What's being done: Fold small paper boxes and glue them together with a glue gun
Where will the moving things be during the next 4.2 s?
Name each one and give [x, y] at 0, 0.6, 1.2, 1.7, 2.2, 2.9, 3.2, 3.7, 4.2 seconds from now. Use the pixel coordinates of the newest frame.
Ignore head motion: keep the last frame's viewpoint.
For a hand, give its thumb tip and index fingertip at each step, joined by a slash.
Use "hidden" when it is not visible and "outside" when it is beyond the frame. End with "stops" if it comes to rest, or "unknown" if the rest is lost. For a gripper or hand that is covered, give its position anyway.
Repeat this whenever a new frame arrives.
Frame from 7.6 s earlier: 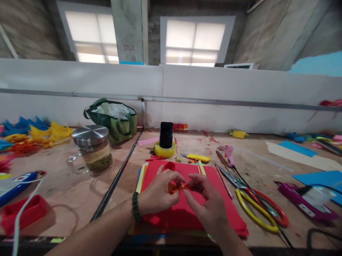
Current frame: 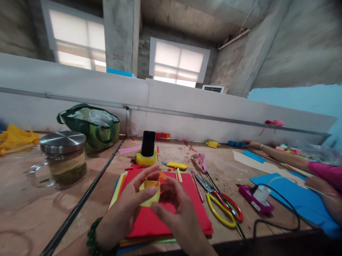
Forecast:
yellow paper box: [150, 193] [149, 188] [117, 144] [124, 154] [128, 159] [145, 180] [147, 178] [145, 183] [145, 170]
small red paper box: [147, 177] [147, 177] [147, 177] [147, 177] [149, 176] [156, 191] [156, 190] [156, 194] [155, 196]
small orange paper piece: [162, 177] [167, 179] hidden hidden hidden hidden hidden [149, 196] [152, 184]
left hand: [157, 185]/[157, 169] [152, 193]/[154, 186] [122, 147]/[125, 141] [127, 156]/[127, 153] [131, 164]/[135, 156] [147, 189]/[150, 174] [149, 192]/[152, 167] [148, 194]/[150, 182] [148, 181]/[148, 173]
right hand: [152, 203]/[159, 179] [152, 206]/[167, 172] [215, 212]/[212, 206] [180, 193]/[181, 193] [146, 182]/[149, 163] [154, 192]/[155, 187] [153, 191]/[152, 187] [154, 198]/[153, 191] [179, 177]/[180, 174]

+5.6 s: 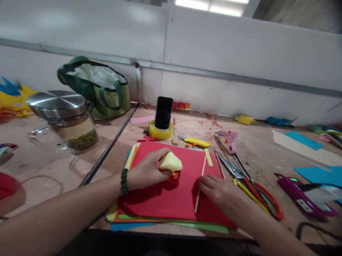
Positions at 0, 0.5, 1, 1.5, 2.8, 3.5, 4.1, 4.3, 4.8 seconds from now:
yellow paper box: [171, 162] [173, 165] [174, 168] [175, 168] [172, 171] [156, 147] [147, 139] [149, 141] [154, 145]
small red paper box: [174, 178] [173, 180] [173, 182] [173, 182] [174, 184] [169, 157] [158, 141] [161, 143] [163, 144]
thin wooden stick: [200, 184] [242, 167] [211, 169] [206, 171] [204, 162] [177, 188] stops
left hand: [171, 172]/[172, 165] [173, 175]/[175, 168] [173, 176]/[175, 169] [176, 180]/[177, 167] [175, 182]/[182, 161] [167, 155]/[167, 149] [156, 135]/[158, 134] [157, 138]/[159, 135] [154, 133]/[158, 144]
right hand: [207, 188]/[198, 191] [226, 173]/[227, 171] [199, 174]/[196, 173] [196, 173]/[192, 175] [196, 166]/[194, 168] [208, 185]/[190, 172] [162, 149]/[163, 133] [161, 150]/[165, 135] [166, 150]/[170, 138]

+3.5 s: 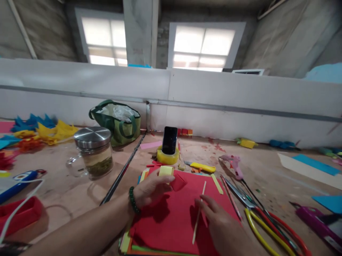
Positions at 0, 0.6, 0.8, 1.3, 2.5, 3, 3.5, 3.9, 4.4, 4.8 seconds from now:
yellow paper box: [166, 171] [158, 164] [159, 166] [163, 170] stops
small red paper box: [178, 181] [169, 166] [171, 168] stops
left hand: [176, 179]/[175, 173] [165, 161]/[166, 159] [166, 163]/[168, 161] [163, 159]/[167, 169] [161, 158]/[168, 169] [161, 158]/[167, 169] [161, 158]/[166, 170] [161, 160]/[166, 170] stops
right hand: [217, 212]/[198, 198] [170, 174]/[171, 158] [170, 175]/[173, 161] [174, 175]/[177, 163] [172, 175]/[173, 164] [171, 176]/[173, 165] [170, 175]/[173, 167] [170, 174]/[170, 164] [170, 174]/[169, 163] [171, 172]/[169, 163]

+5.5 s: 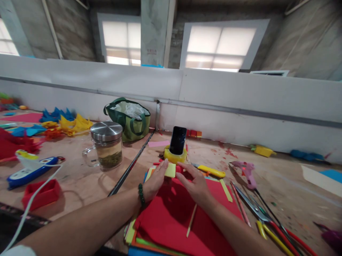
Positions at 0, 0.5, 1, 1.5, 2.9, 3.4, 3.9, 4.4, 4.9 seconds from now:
right hand: [177, 173]/[176, 163] [177, 173]/[175, 164] [178, 171]/[175, 164] [177, 172]/[175, 164] [174, 177]/[175, 163] [173, 177]/[175, 164] [176, 175]/[176, 161] [175, 177]/[175, 165] [175, 181]/[174, 166]

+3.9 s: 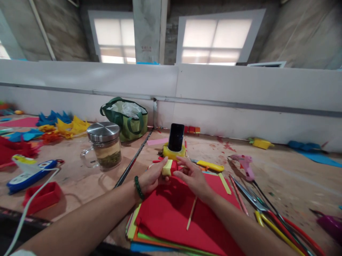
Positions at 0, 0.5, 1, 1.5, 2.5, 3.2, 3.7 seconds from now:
yellow paper box: [167, 168] [167, 169] [167, 170] [168, 169] [172, 163] [175, 161] [171, 160]
left hand: [168, 157]/[173, 165] [168, 158]/[174, 165] [168, 158]/[174, 166] [170, 158]/[175, 166] [176, 171]/[177, 153] [174, 164]/[174, 151] [173, 163]/[173, 159]
right hand: [174, 171]/[175, 158] [173, 173]/[174, 162] [174, 177]/[172, 163] [173, 178]/[172, 162] [180, 169]/[180, 158] [181, 165]/[181, 161] [184, 162]/[182, 161]

